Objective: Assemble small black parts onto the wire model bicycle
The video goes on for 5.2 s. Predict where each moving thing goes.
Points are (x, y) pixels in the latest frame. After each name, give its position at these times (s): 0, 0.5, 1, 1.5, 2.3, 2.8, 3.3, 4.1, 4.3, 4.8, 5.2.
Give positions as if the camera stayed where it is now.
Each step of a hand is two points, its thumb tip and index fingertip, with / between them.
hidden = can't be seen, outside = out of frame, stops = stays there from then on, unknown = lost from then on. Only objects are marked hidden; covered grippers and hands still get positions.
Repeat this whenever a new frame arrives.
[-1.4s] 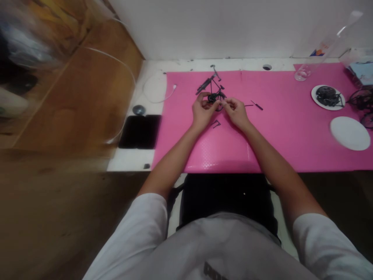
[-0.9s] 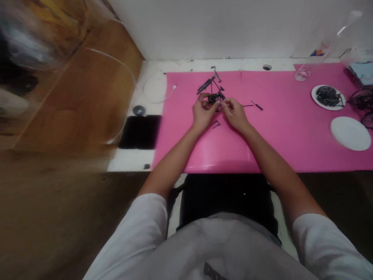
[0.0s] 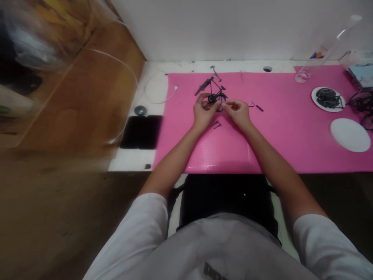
right hand: (219, 103)/(222, 106) (220, 102)/(222, 105) (221, 102)/(221, 106) (228, 108)/(230, 110) (231, 115)/(232, 115) (237, 124)/(241, 121) (229, 124)/(230, 121) (227, 120)/(224, 122) (226, 114)/(221, 117) (254, 86)/(245, 88) (247, 90)/(237, 93)

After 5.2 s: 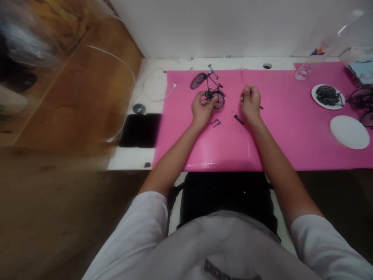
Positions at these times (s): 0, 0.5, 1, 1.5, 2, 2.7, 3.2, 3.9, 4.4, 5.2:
black wire model bicycle: (210, 88) (213, 89) (217, 90) (217, 90) (217, 91) (215, 89) (215, 89) (216, 90) (215, 90) (211, 90)
left hand: (218, 95)/(210, 93) (221, 97)/(213, 94) (224, 98)/(215, 94) (224, 99)/(215, 95) (224, 99)/(214, 95) (223, 97)/(214, 93) (224, 99)/(214, 95) (224, 100)/(214, 96) (225, 102)/(214, 95) (222, 97)/(211, 95)
right hand: (247, 87)/(237, 90) (226, 99)/(224, 105) (224, 98)/(223, 104) (224, 100)/(223, 106) (222, 100)/(223, 105) (223, 99)/(223, 106) (223, 103)/(224, 107) (223, 105)/(225, 110) (223, 102)/(224, 108) (221, 100)/(222, 102)

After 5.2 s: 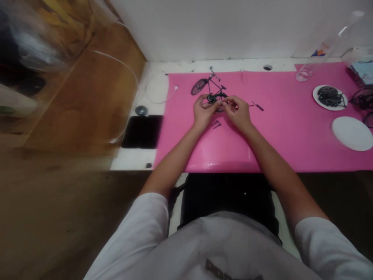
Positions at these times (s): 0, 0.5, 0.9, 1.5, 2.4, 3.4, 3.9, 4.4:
black wire model bicycle: (212, 92) (211, 92) (214, 93) (219, 94) (218, 93) (216, 92) (216, 93) (218, 94)
right hand: (221, 102)/(222, 103) (222, 106)/(219, 104) (223, 109)/(223, 108) (223, 103)/(226, 113) (223, 100)/(223, 111) (221, 106)/(220, 105) (221, 101)/(225, 110) (221, 104)/(225, 109)

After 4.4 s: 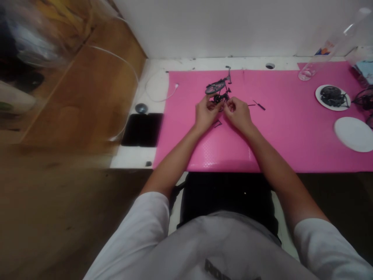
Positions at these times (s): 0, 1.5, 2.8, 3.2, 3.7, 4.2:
black wire model bicycle: (220, 93) (220, 92) (217, 90) (215, 90) (214, 90) (227, 97)
left hand: (224, 102)/(218, 94) (227, 102)/(218, 95) (223, 101)/(215, 94) (222, 97)/(215, 94) (222, 96)/(215, 94) (231, 107)/(226, 109)
right hand: (222, 103)/(226, 109) (224, 104)/(228, 112) (223, 105)/(227, 110) (224, 107)/(222, 105) (225, 106)/(223, 103) (228, 97)/(221, 96)

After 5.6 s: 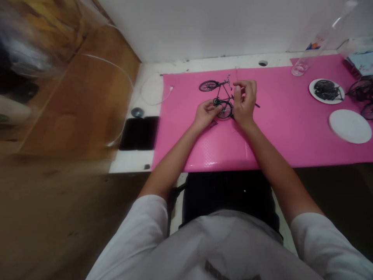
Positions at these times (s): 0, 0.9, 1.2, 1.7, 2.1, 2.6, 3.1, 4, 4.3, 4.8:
black wire model bicycle: (220, 96) (212, 91) (210, 89) (211, 88) (216, 90) (211, 92) stops
left hand: (224, 105)/(221, 103) (216, 99)/(213, 92) (214, 97)/(212, 90) (215, 97)/(210, 91) (220, 102)/(216, 95) (218, 101)/(217, 97) (217, 100)/(217, 98) (215, 100)/(217, 100) (215, 99)/(216, 99) (213, 97)/(213, 99)
right hand: (238, 87)/(231, 85) (230, 87)/(225, 97) (219, 93)/(221, 102) (217, 95)/(221, 99) (218, 94)/(223, 96) (214, 99)/(217, 103) (212, 101)/(215, 103) (214, 100)/(215, 102) stops

